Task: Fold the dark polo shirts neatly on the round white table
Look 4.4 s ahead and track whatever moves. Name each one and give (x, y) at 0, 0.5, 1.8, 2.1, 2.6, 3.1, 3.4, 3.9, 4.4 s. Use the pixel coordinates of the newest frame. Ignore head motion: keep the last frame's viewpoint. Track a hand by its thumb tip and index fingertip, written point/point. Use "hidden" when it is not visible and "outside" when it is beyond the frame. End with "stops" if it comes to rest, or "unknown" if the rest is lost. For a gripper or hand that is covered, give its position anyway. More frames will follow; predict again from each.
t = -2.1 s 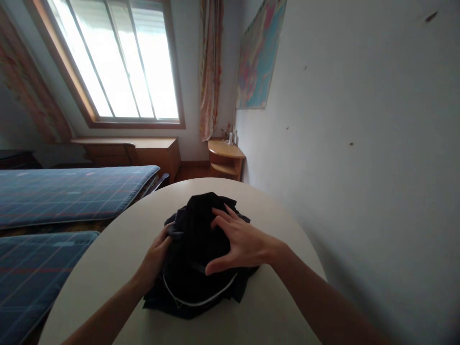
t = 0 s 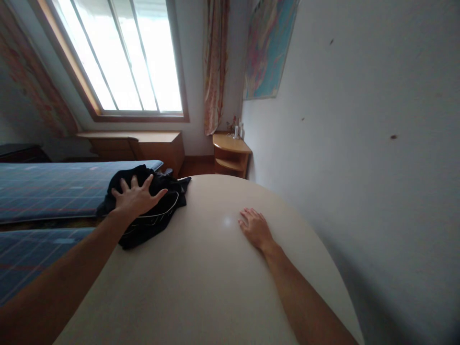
black polo shirt with gray sleeve stripes: (132, 182) (131, 182) (131, 182) (131, 182) (131, 182) (132, 182) (137, 180) (165, 183) (187, 195)
left hand: (166, 189)/(151, 177) (179, 192)/(173, 177) unknown

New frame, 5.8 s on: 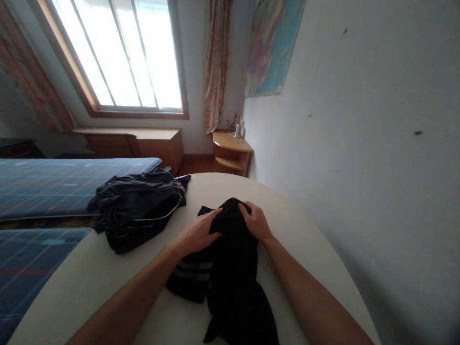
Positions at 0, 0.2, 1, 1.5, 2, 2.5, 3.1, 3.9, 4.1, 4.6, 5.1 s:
black polo shirt with gray sleeve stripes: (230, 270) (231, 265) (231, 274) (224, 292) (206, 272) (204, 272) (214, 290) (213, 283) (213, 279) (211, 289) (216, 290)
left hand: (219, 234)/(223, 212) (212, 215)/(216, 209) (220, 258)/(227, 239) (239, 248)/(243, 220) (196, 216)/(194, 215) (214, 235)/(215, 230) (235, 218)/(232, 201) (220, 206)/(221, 206) (216, 202)/(218, 208) (222, 244)/(225, 242) (215, 261)/(225, 264)
right hand: (239, 203)/(236, 207) (254, 191)/(249, 193) (252, 227)/(250, 218) (241, 231)/(239, 227) (239, 228)/(239, 226) (263, 235)/(259, 226) (237, 217)/(235, 201) (237, 226)/(237, 221) (242, 209)/(239, 210) (242, 208)/(240, 209) (246, 232)/(238, 227)

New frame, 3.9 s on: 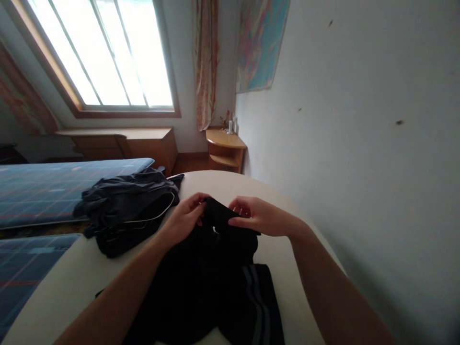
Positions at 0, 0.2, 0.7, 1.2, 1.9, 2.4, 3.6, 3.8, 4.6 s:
black polo shirt with gray sleeve stripes: (205, 280) (205, 275) (203, 286) (210, 286) (201, 255) (197, 263) (195, 260) (195, 260) (204, 257)
left hand: (211, 203)/(213, 203) (207, 199)/(210, 205) (214, 240)/(217, 238) (207, 258)/(217, 260) (197, 190)/(191, 175) (197, 196)/(205, 188) (191, 192)/(188, 183) (192, 192)/(188, 183) (201, 198)/(201, 202)
right hand: (229, 222)/(229, 216) (233, 205)/(231, 206) (234, 204)/(232, 205) (240, 227)/(232, 222) (250, 176)/(253, 180) (244, 210)/(242, 206) (232, 216)/(230, 208) (235, 214)/(234, 213) (249, 201)/(242, 198)

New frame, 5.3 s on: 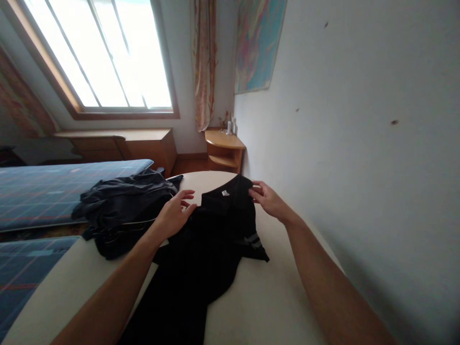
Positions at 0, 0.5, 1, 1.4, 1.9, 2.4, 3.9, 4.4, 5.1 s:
black polo shirt with gray sleeve stripes: (203, 255) (205, 258) (212, 242) (215, 242) (213, 223) (213, 223) (216, 243) (216, 243) (208, 232)
left hand: (196, 203)/(194, 194) (195, 216)/(194, 217) (198, 214)/(197, 203) (208, 230)/(212, 227) (193, 204)/(195, 204) (214, 241)/(211, 226) (223, 283)/(238, 267) (219, 278)/(217, 263) (221, 267)/(224, 251)
right hand: (248, 191)/(247, 185) (246, 223)/(257, 228) (248, 200)/(245, 192) (239, 216)/(232, 213) (261, 198)/(256, 194) (239, 207)/(238, 208) (250, 226)/(246, 223) (258, 215)/(249, 215) (249, 261)/(240, 230)

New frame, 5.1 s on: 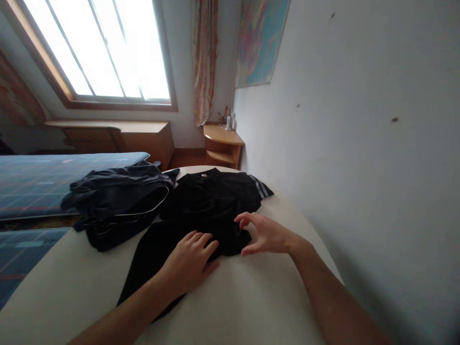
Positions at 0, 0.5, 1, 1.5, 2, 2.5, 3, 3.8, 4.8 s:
black polo shirt with gray sleeve stripes: (203, 225) (204, 224) (204, 229) (206, 241) (208, 249) (209, 257) (208, 260) (210, 264) (213, 256)
left hand: (215, 260)/(218, 245) (217, 259)/(219, 245) (218, 274)/(227, 259) (216, 289)/(217, 289) (227, 330)/(258, 301) (230, 339)/(256, 295) outside/(265, 301) (214, 256)/(211, 231) (211, 211)/(206, 197)
right hand: (243, 254)/(236, 224) (247, 219)/(242, 211) (241, 244)/(238, 223) (254, 231)/(248, 230) (246, 221)/(244, 217) (260, 220)/(259, 217) (233, 217)/(236, 205) (237, 207)/(237, 201) (231, 208)/(237, 194)

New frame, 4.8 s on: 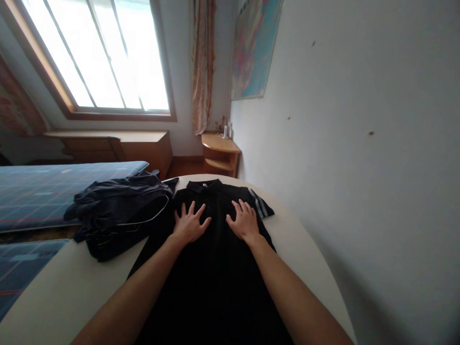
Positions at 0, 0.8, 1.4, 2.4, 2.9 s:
black polo shirt with gray sleeve stripes: (212, 264) (219, 257) (220, 260) (220, 261) (216, 257)
left hand: (210, 219)/(204, 205) (200, 211)/(193, 202) (195, 208)/(198, 202) (201, 209)/(206, 202) (186, 202)/(184, 185)
right hand: (229, 215)/(235, 201) (252, 205)/(259, 199) (248, 206)/(251, 198) stops

